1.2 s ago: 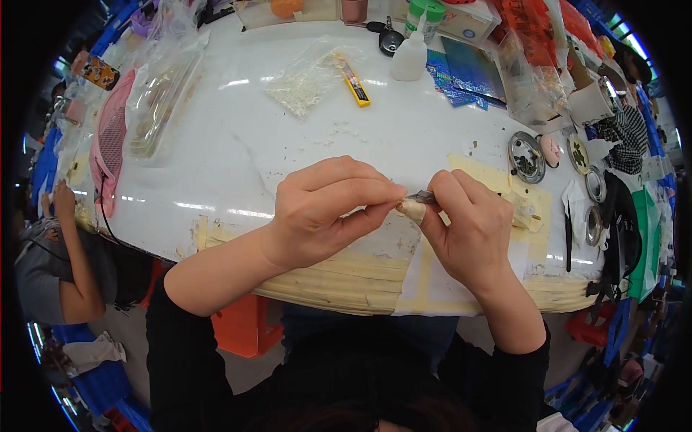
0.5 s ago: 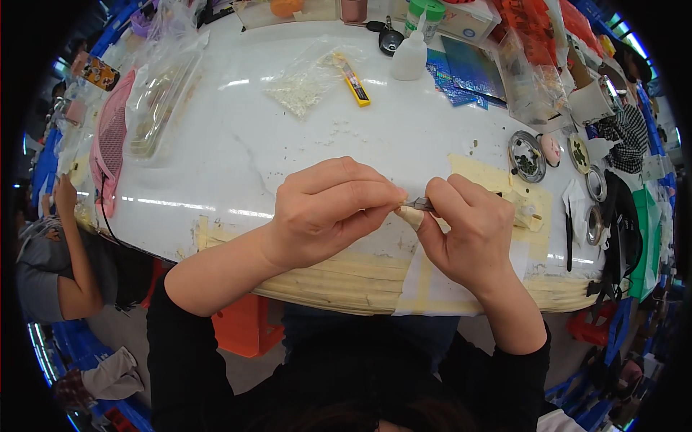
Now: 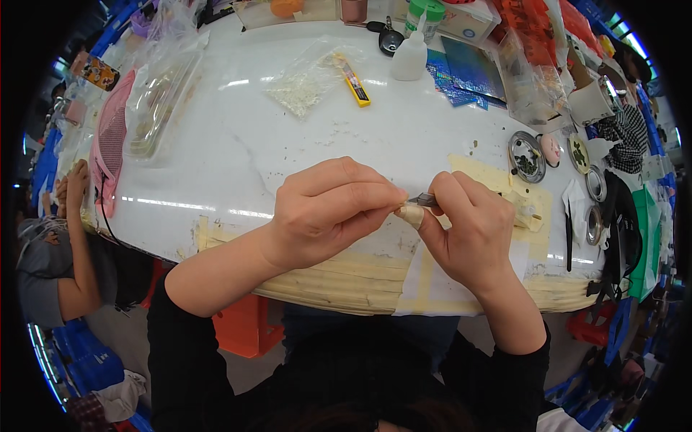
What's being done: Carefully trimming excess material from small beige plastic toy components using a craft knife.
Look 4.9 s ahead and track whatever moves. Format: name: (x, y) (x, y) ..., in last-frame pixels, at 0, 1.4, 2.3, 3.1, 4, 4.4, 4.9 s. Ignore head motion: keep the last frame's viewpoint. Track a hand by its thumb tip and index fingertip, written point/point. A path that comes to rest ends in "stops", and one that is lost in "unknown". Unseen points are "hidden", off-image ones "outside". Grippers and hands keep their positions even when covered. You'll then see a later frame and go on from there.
metal craft knife: (427, 200) (447, 209) (438, 219) (444, 217) (427, 192) stops
tiny beige plastic toy part: (405, 202) (404, 187) (388, 157) (392, 160) (406, 194) stops
left hand: (381, 202)/(400, 194) (392, 189)/(395, 192) (375, 158)/(391, 159) (377, 171)/(391, 160) (383, 194)/(397, 187) stops
right hand: (405, 211)/(434, 199) (431, 206)/(411, 179) (425, 223)/(390, 165) (429, 220)/(395, 168) (412, 202)/(439, 198) (413, 201)/(440, 201) (421, 205)/(436, 202)

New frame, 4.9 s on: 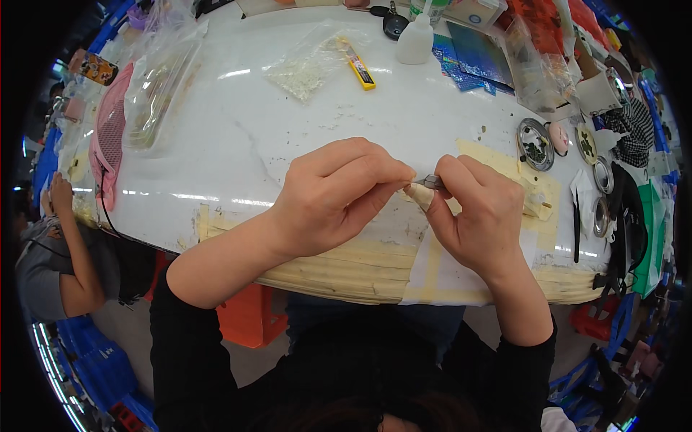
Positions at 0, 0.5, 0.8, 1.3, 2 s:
metal craft knife: (434, 181) (435, 211) (478, 203) (470, 185) (465, 133)
tiny beige plastic toy part: (413, 180) (395, 153) (376, 125) hidden hidden
left hand: (390, 176)/(404, 171) (393, 160)/(398, 166) (368, 130)/(368, 131) (353, 126)/(353, 123) (396, 141)/(384, 137)
right hand: (429, 190)/(444, 187) (419, 205)/(400, 155) (448, 196)/(428, 170) (447, 181)/(434, 167) (418, 132)/(422, 125)

